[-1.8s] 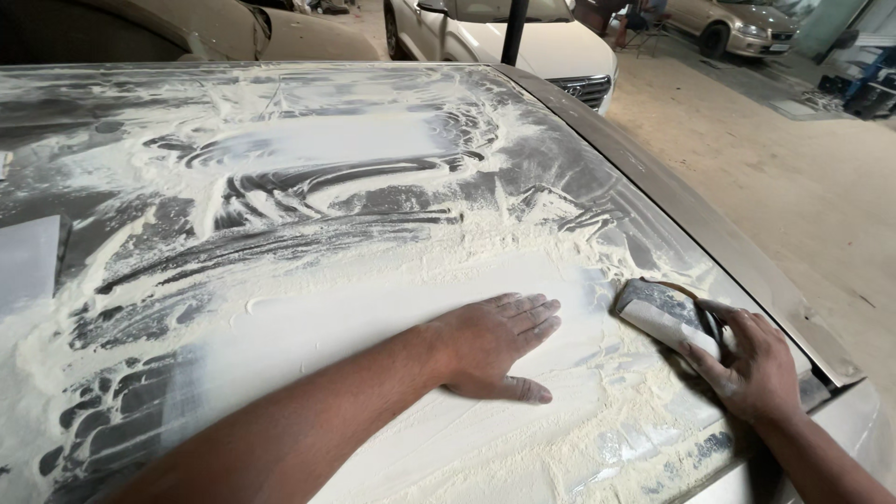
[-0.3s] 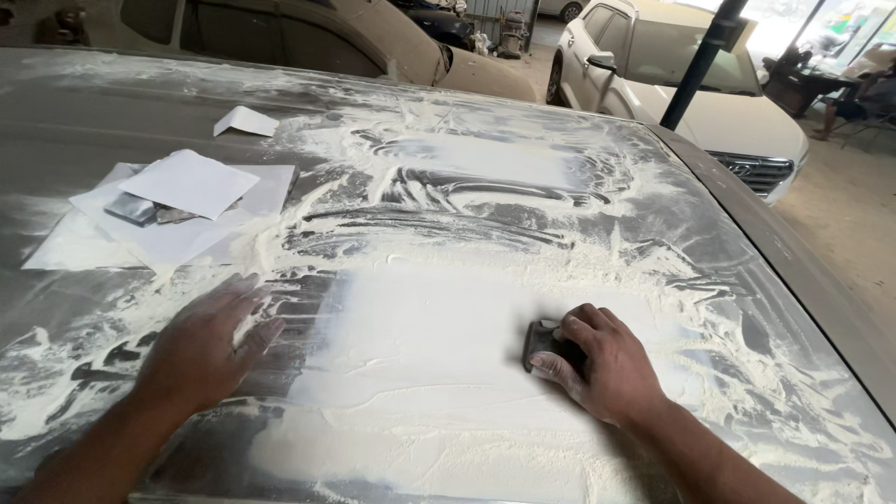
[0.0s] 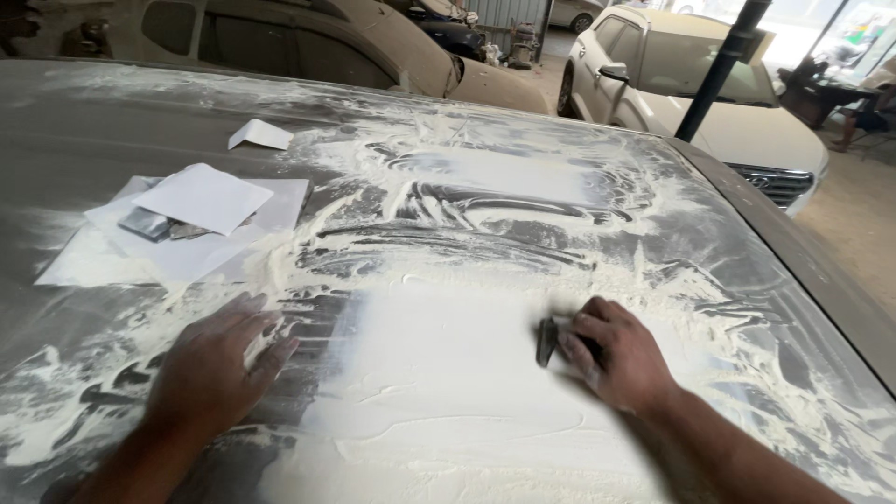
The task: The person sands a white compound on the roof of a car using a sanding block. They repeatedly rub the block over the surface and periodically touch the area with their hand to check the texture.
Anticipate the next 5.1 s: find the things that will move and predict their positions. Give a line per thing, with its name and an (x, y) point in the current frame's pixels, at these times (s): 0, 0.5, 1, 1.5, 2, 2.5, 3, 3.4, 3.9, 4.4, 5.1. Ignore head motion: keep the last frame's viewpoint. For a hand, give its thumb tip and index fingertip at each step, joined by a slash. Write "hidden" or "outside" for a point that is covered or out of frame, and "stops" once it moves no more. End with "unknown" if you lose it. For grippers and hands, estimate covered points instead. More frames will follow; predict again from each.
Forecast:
sanding block wrapped in white sandpaper: (560, 343) (547, 314) (553, 303) (554, 301) (554, 307) (550, 305) (546, 312) (542, 307) (548, 311) (546, 301) (550, 342)
left hand: (287, 347)/(265, 321) (291, 318)/(262, 299) (294, 313)/(262, 293) (292, 312)/(261, 299) (294, 319)/(258, 302) (289, 324)/(256, 308) (288, 325)/(252, 308) (280, 333)/(249, 315) (280, 338)/(250, 322) stops
right hand: (561, 340)/(566, 335) (531, 333)/(522, 293) (544, 292)/(546, 254) (541, 300)/(578, 258) (542, 348)/(564, 274) (534, 298)/(559, 277) (539, 303)/(553, 288) (538, 302)/(543, 287) (544, 307)/(550, 291) (538, 326)/(547, 282) (553, 352)/(559, 321)

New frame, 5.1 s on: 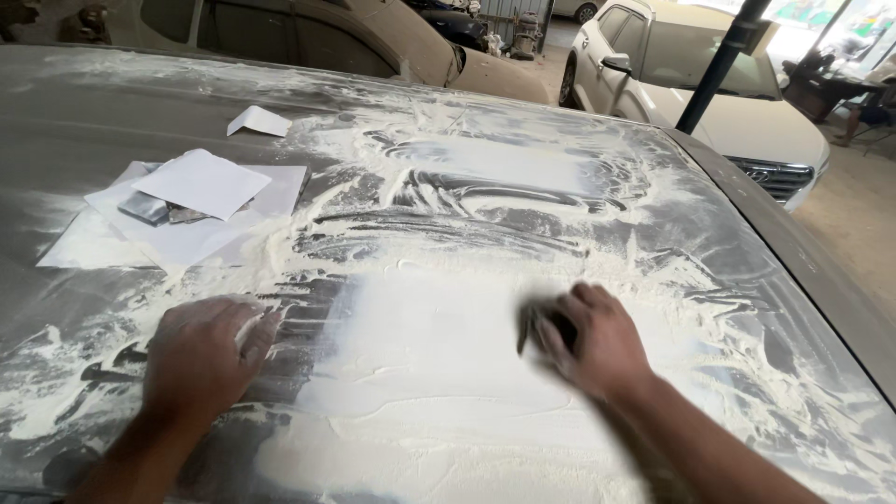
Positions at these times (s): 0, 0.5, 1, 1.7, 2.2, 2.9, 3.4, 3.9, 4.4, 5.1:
sanding block wrapped in white sandpaper: (543, 329) (537, 324) (763, 384) (797, 396) (790, 390) (829, 402) (795, 391) (512, 316) (430, 297) hidden
left hand: (275, 324)/(249, 309) (280, 317)/(255, 291) (574, 381)/(511, 314) (576, 385)/(532, 320) (466, 342)/(411, 294) (712, 422)/(660, 342) (411, 331)/(359, 281) (454, 377)/(406, 309) (432, 318)/(420, 274) (434, 268)/(426, 284)
right hand: (546, 338)/(552, 308) (535, 328)/(545, 310) (795, 343)/(745, 324) (856, 367)/(796, 341) (840, 363)/(788, 335) outside/(830, 347) (850, 382)/(800, 358) (506, 306)/(512, 304) (419, 305)/(434, 289) (437, 301)/(445, 297)

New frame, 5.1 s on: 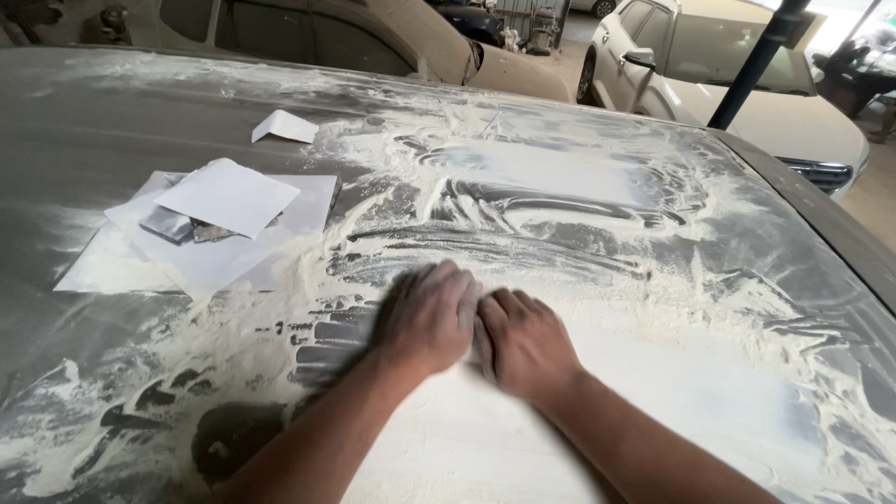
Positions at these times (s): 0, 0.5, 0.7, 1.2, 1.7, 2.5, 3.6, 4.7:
left hand: (475, 287)/(465, 302) (445, 282)/(437, 301) (440, 304)/(430, 325) (454, 333)/(447, 334) (462, 357)/(456, 350) (453, 319)/(452, 326) (444, 334)/(445, 337) (434, 264)/(423, 285)
right hand: (478, 322)/(485, 317) (453, 326)/(460, 320) (460, 359)/(465, 335) (466, 372)/(472, 354) (479, 386)/(480, 366) (469, 360)/(475, 350) (468, 360)/(472, 355) (439, 318)/(446, 313)

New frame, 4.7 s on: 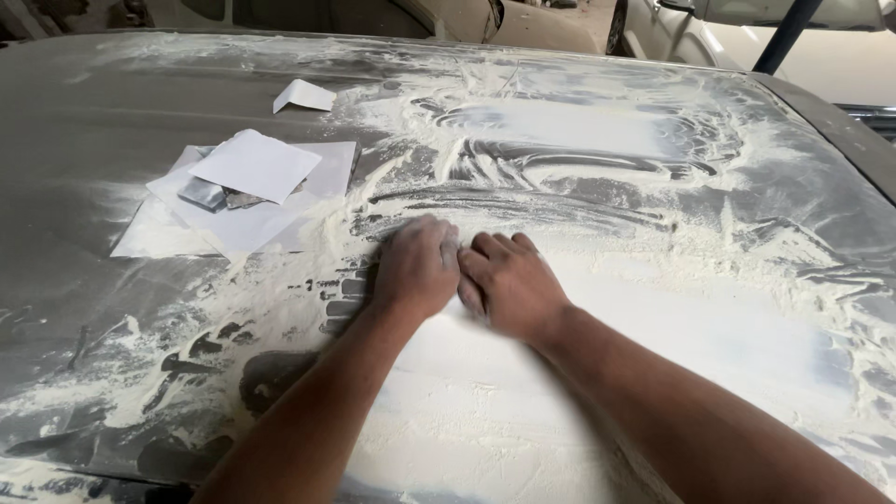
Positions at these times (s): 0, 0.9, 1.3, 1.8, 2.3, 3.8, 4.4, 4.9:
sanding block wrapped in white sandpaper: (458, 280) (461, 259) (475, 339) (443, 289) (312, 246) stops
left hand: (456, 223)/(446, 245) (463, 205)/(458, 219) (481, 285)/(465, 294) (456, 312)/(436, 264) (292, 234)/(288, 222) (298, 228)/(297, 215) (308, 223)/(303, 210) (298, 228)/(294, 220)
right hand: (463, 276)/(469, 271) (467, 253)/(474, 245) (489, 333)/(484, 318) (563, 363)/(613, 285) (346, 377)/(393, 273) (698, 370)/(767, 318) (390, 394)/(451, 290) (435, 489)/(453, 356)

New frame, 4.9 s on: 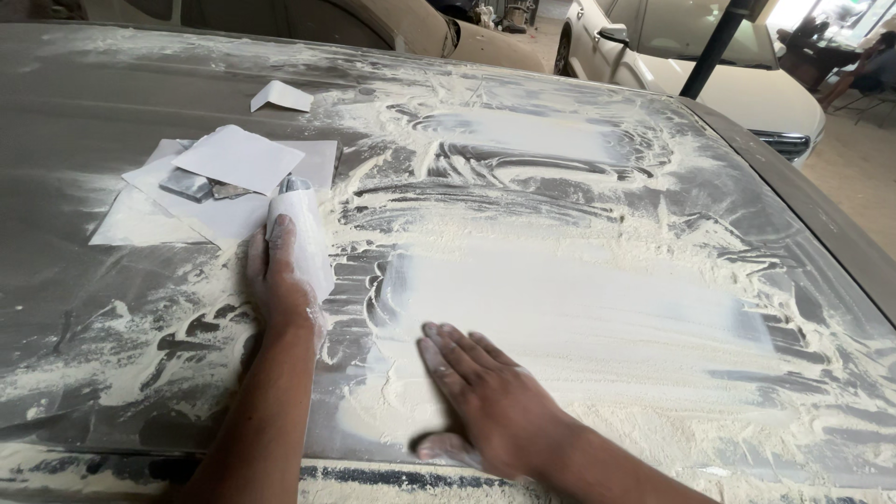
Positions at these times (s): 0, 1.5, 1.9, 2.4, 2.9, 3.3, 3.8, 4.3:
sanding block wrapped in white sandpaper: (300, 238) (442, 305) (443, 305) (444, 302) (440, 322) (444, 323) (447, 320) (447, 315)
left hand: (283, 221)/(274, 216) (458, 333)/(456, 297) (457, 321)/(455, 268) (446, 277)/(433, 275) (446, 287)/(439, 291) (455, 296)/(439, 295) (457, 301)/(438, 293) (448, 294)/(437, 281)
right hand: (422, 454)/(432, 339) (661, 352)/(661, 337) (660, 356)/(660, 339) (661, 361)/(664, 342) (662, 364)/(663, 347) (660, 356)/(664, 339) stops

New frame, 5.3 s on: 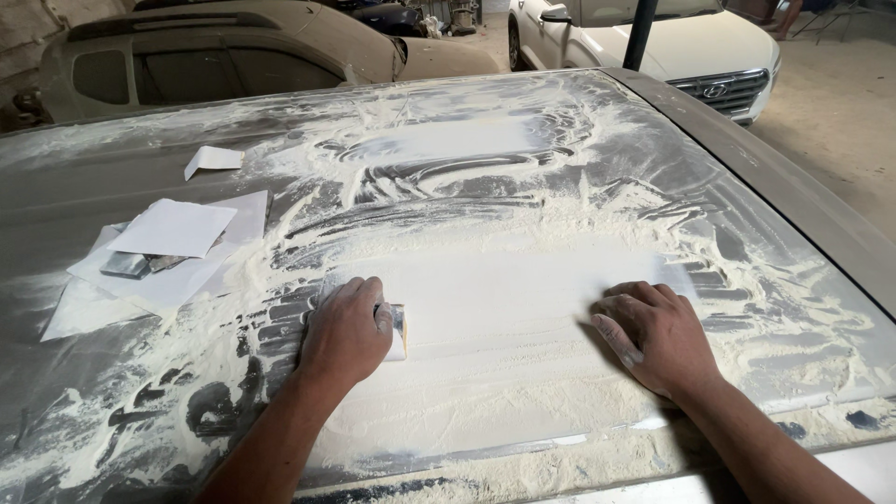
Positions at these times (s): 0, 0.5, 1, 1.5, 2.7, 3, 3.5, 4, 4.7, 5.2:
sanding block wrapped in white sandpaper: (392, 332) (392, 286) (390, 323) (396, 333) (399, 323) (385, 326) (376, 279) (389, 311) (393, 272) (424, 288)
left hand: (386, 310)/(375, 302) (390, 266)/(379, 264) (389, 303)/(372, 309) (394, 313)/(377, 318) (403, 313)/(391, 285) (372, 363)/(368, 293) (376, 307)/(369, 262) (385, 336)/(376, 281) (392, 301)/(381, 253) (421, 314)/(411, 266)
right hand: (598, 320)/(603, 304) (602, 330)/(604, 309) (600, 334)/(603, 310) (595, 335)/(598, 312) (400, 380)/(415, 292) (411, 361)/(417, 297) (399, 304)/(398, 253) (414, 333)/(424, 288) (434, 303)/(431, 254) (465, 316)/(465, 277)

